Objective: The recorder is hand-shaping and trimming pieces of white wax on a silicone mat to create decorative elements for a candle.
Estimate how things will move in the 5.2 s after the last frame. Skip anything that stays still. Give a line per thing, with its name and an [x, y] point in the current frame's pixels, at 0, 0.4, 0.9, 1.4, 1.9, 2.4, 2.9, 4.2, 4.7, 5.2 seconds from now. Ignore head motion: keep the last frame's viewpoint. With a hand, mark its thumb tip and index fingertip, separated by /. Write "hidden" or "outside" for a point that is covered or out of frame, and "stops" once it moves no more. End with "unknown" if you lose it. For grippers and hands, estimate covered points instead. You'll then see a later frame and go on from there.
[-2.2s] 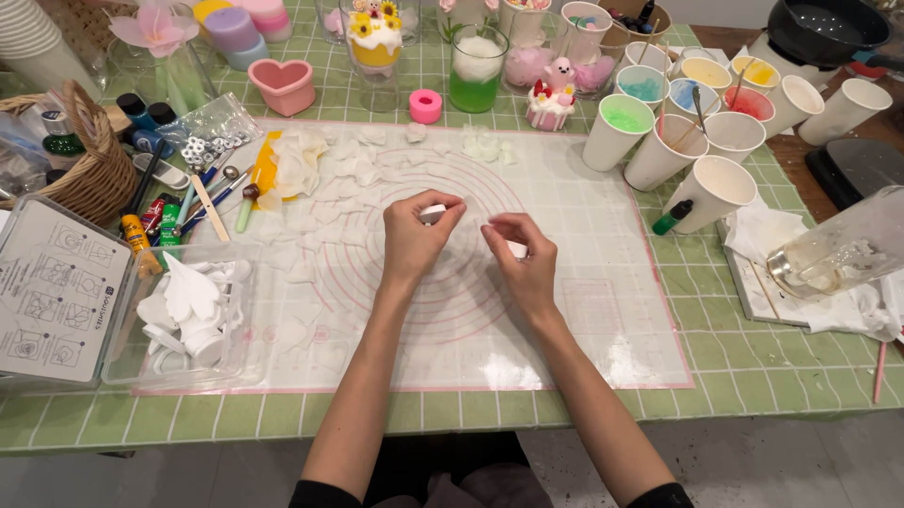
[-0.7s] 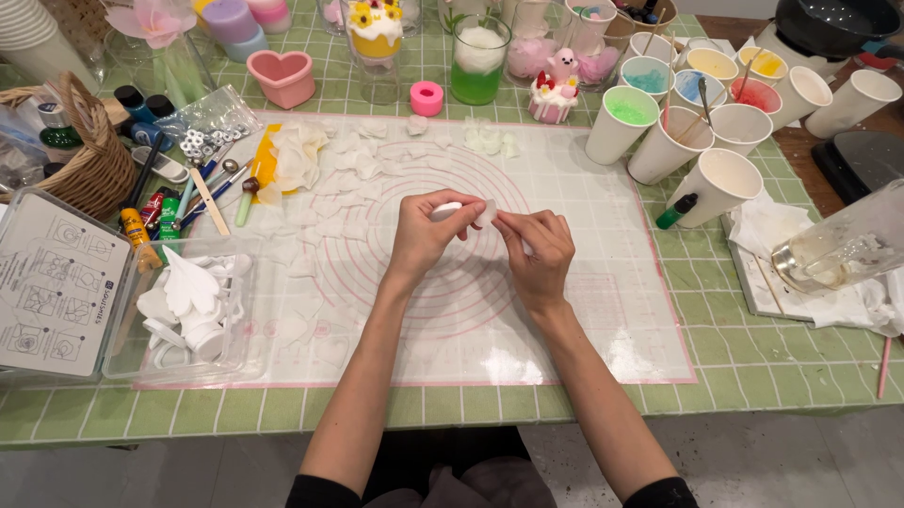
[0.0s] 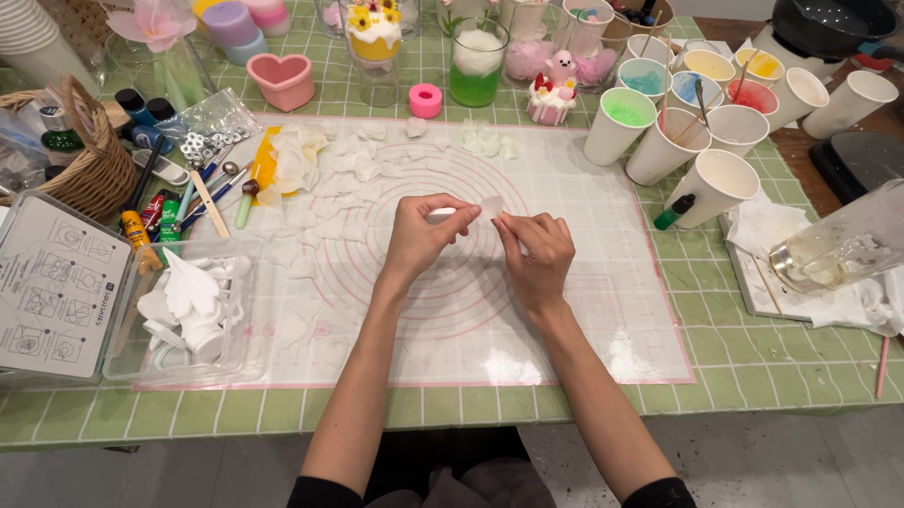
white petal mold half: [442, 212] [381, 198] [422, 206] [478, 276] [478, 276] [478, 276] [478, 276] [458, 212] [489, 198] [504, 212]
white petal mold half: [524, 248] [530, 230] [519, 225] [519, 215] [483, 225] [481, 235] [488, 223] [504, 220] [500, 221] [508, 226]
thin white wax petal: [490, 207] [468, 216] [440, 226] [413, 236] stops
left hand: [475, 210]/[475, 214] [404, 203]/[402, 208] [421, 205]/[426, 202] [436, 341]/[432, 324] [450, 271]/[452, 266] [476, 229]/[474, 221] [480, 224]/[474, 219] [472, 226]/[453, 197] [487, 212]/[478, 175] [506, 229]/[494, 193]
right hand: [497, 221]/[502, 215] [504, 213]/[504, 200] [533, 202]/[520, 195] [530, 212]/[520, 196] [507, 213]/[479, 200] [496, 221]/[469, 212] [488, 229]/[470, 208] [525, 211]/[504, 199] stops

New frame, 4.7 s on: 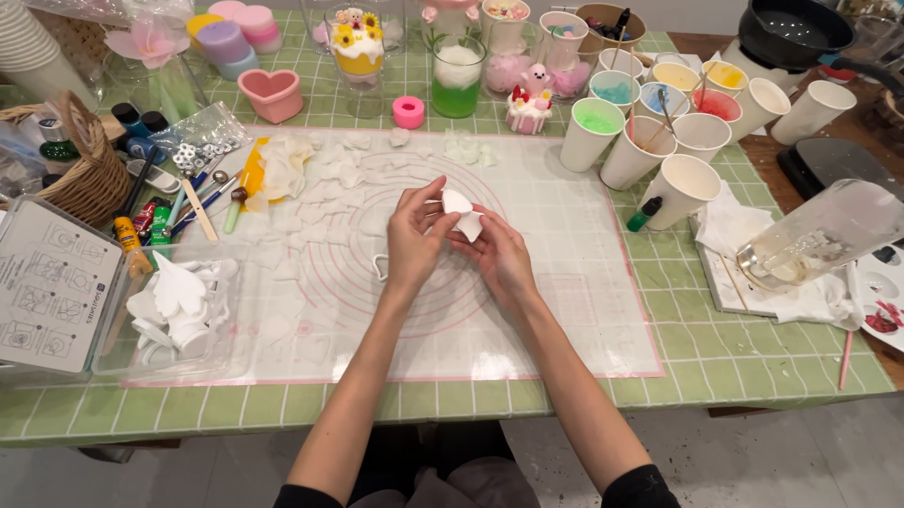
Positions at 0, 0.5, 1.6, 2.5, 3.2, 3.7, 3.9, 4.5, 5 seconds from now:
white petal mold half: [455, 202] [467, 213] [481, 219] [486, 211] [489, 219] [497, 204] [501, 210] [491, 228] [482, 219]
white petal mold half: [470, 226] [477, 230] hidden [484, 225] [490, 227] [497, 215] [500, 222] [492, 237] [488, 231]
left hand: [456, 217]/[447, 182] [472, 231]/[459, 197] [485, 241]/[473, 207] [474, 228]/[461, 189] [483, 229]/[486, 215] [496, 217]/[493, 204] [496, 224]/[485, 194] [486, 235]/[483, 233] [472, 217]/[477, 208]
right hand: [488, 217]/[468, 208] [492, 214]/[469, 206] [501, 215]/[474, 207] [494, 219]/[482, 198] [495, 227]/[492, 211] [508, 227]/[516, 189] [505, 227]/[510, 198] [498, 236]/[496, 229] [485, 242]/[496, 203]

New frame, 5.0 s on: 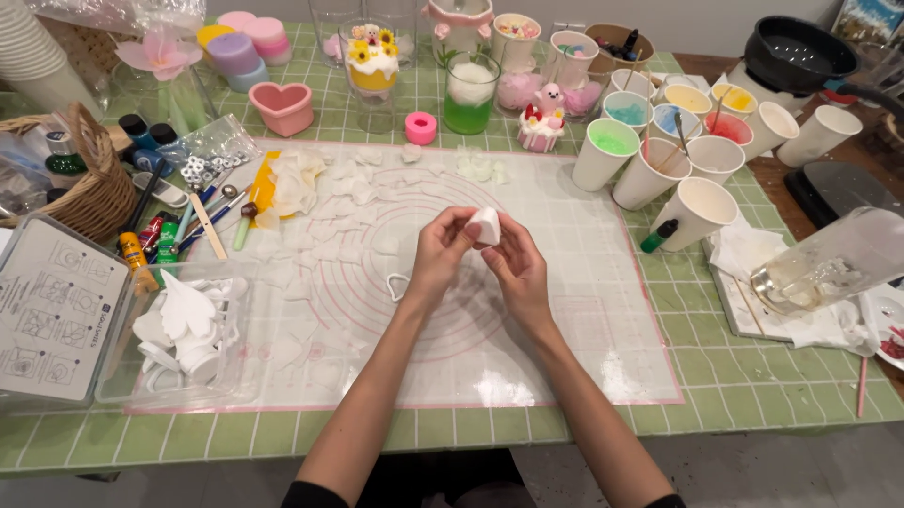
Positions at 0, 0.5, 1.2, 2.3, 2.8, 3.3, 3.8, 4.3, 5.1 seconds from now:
white petal mold half: [486, 223] [476, 229] [487, 233] [472, 235] [467, 277] stops
white petal mold half: [492, 234] [485, 238] [496, 240] [488, 229] [502, 224] [496, 229] [513, 258] stops
thin white wax petal: hidden hidden hidden hidden [499, 221] [487, 229] [474, 233] [471, 237] [473, 228]
left hand: [476, 220]/[480, 212] [484, 241]/[482, 221] [493, 243]/[483, 230] [474, 218]/[471, 222] [475, 263]/[471, 258] [481, 227]/[480, 217] [463, 218]/[462, 196] [471, 226]/[472, 203] [454, 212]/[460, 216]
right hand: [489, 246]/[500, 207] [490, 250]/[488, 221] [493, 250]/[493, 234] [491, 240]/[491, 217] [518, 225]/[506, 206] [502, 232]/[499, 217] [487, 240]/[491, 217] [480, 245]/[480, 233] [487, 240]/[488, 231]

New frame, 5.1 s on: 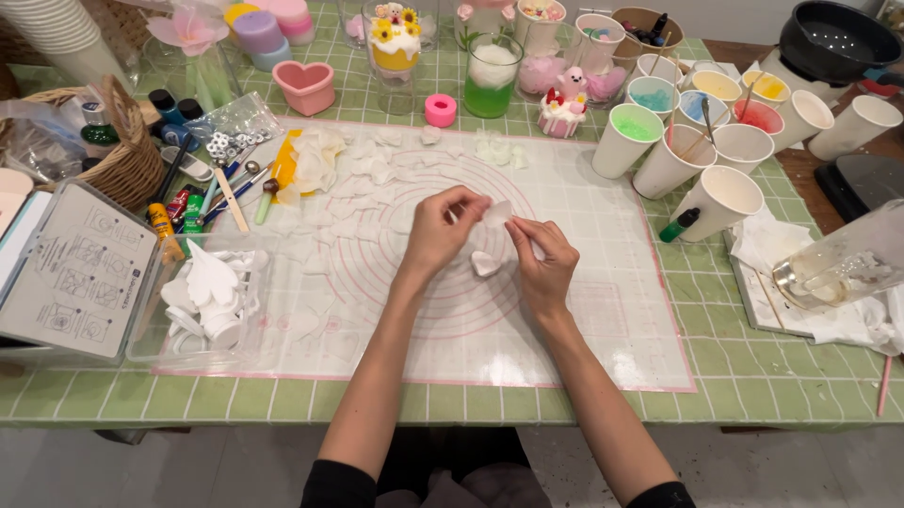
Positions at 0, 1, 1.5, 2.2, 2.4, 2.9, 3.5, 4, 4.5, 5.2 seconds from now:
white petal mold half: [486, 262] [486, 262] [486, 262] [486, 262] [486, 262] [486, 262] [488, 236] [516, 218] [525, 211] [539, 202]
white petal mold half: [538, 250] [494, 219] [492, 215] [484, 224] [489, 220] [499, 220] [521, 212] [523, 207] [528, 209] [536, 212]
thin white wax petal: [497, 213] [407, 219] [407, 219] [407, 219] [407, 219] [407, 219] [407, 219] [407, 219] [407, 219] hidden
thin white wax petal: hidden hidden [475, 227] [481, 223] [486, 221] [497, 221] [520, 212] hidden hidden hidden
left hand: [479, 196]/[484, 201] [389, 330]/[390, 311] [464, 225]/[461, 225] [475, 217]/[474, 213] [481, 214]/[477, 212] [493, 214]/[485, 210] [492, 254]/[488, 224] [523, 231]/[510, 204] [522, 225]/[515, 189] [534, 218]/[539, 192]
right hand: [511, 226]/[513, 217] [508, 218]/[490, 203] [498, 230]/[491, 198] [495, 230]/[485, 208] [494, 226]/[486, 207] [501, 227]/[494, 208] [542, 210]/[526, 196] [543, 213]/[524, 199] [540, 210]/[531, 191] [540, 221]/[543, 191]

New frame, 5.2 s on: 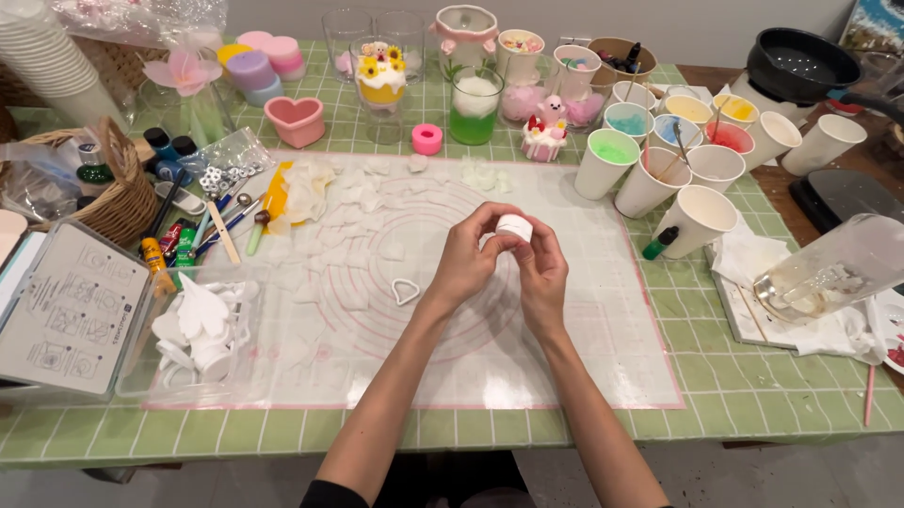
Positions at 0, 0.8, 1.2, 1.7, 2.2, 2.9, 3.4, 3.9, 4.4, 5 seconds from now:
white petal mold half: [514, 224] [502, 238] [504, 224] [507, 230] [510, 232] [490, 225] [485, 284] stops
white petal mold half: [514, 234] [505, 246] [506, 234] [511, 238] [513, 240] [517, 231] [513, 235] [514, 243] [525, 271] [528, 277]
thin white wax petal: hidden hidden hidden hidden hidden hidden [504, 231] [492, 223] [484, 243] [488, 236]
left hand: [512, 240]/[516, 215] [506, 244]/[499, 233] [508, 235]/[503, 219] [508, 239]/[503, 232] [518, 241]/[509, 237] [482, 220]/[482, 217] [489, 233]/[494, 221] [481, 220]/[479, 221] [475, 231]/[469, 236] [483, 227]/[482, 232]
right hand: [519, 243]/[521, 214] [524, 241]/[510, 241] [521, 237]/[515, 216] [522, 239]/[504, 227] [521, 241]/[506, 226] [540, 226]/[515, 206] [540, 229]/[514, 218] [534, 229]/[513, 222] [492, 252]/[497, 235] [497, 249]/[500, 239]

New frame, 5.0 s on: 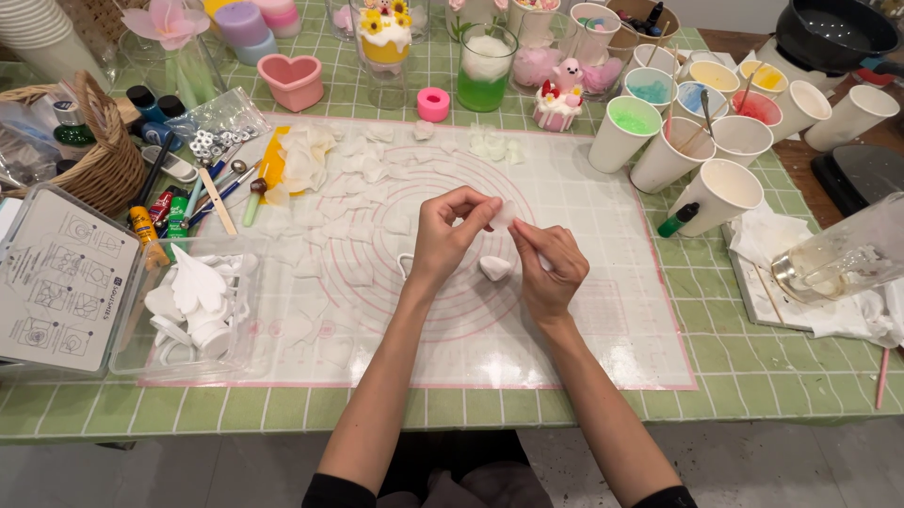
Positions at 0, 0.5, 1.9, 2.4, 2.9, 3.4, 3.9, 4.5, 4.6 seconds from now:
white petal mold half: [496, 267] [496, 267] [496, 267] [496, 267] hidden hidden hidden [496, 257] [497, 229]
white petal mold half: [544, 261] [538, 253] [518, 223] [501, 221] [473, 246] [484, 239] [491, 237] [537, 214] [535, 216]
thin white wax petal: [503, 216] [507, 219] [370, 237] hidden hidden hidden hidden hidden hidden
thin white wax petal: hidden hidden hidden hidden [469, 243] [481, 238] [489, 236] [536, 214] [535, 216]
left hand: [497, 207]/[496, 212] [496, 211]/[496, 213] [368, 236]/[357, 233] [360, 301]/[355, 300] [472, 234]/[465, 233] [481, 227]/[475, 223] [484, 232]/[482, 224] [499, 274]/[501, 244] [507, 254]/[501, 216]
right hand: [511, 230]/[515, 220] [509, 226]/[499, 221] [523, 222]/[522, 200] [518, 224]/[505, 198] [502, 230]/[463, 218] [492, 241]/[477, 215] [494, 237]/[479, 214] [550, 219]/[540, 195] [553, 216]/[539, 195]

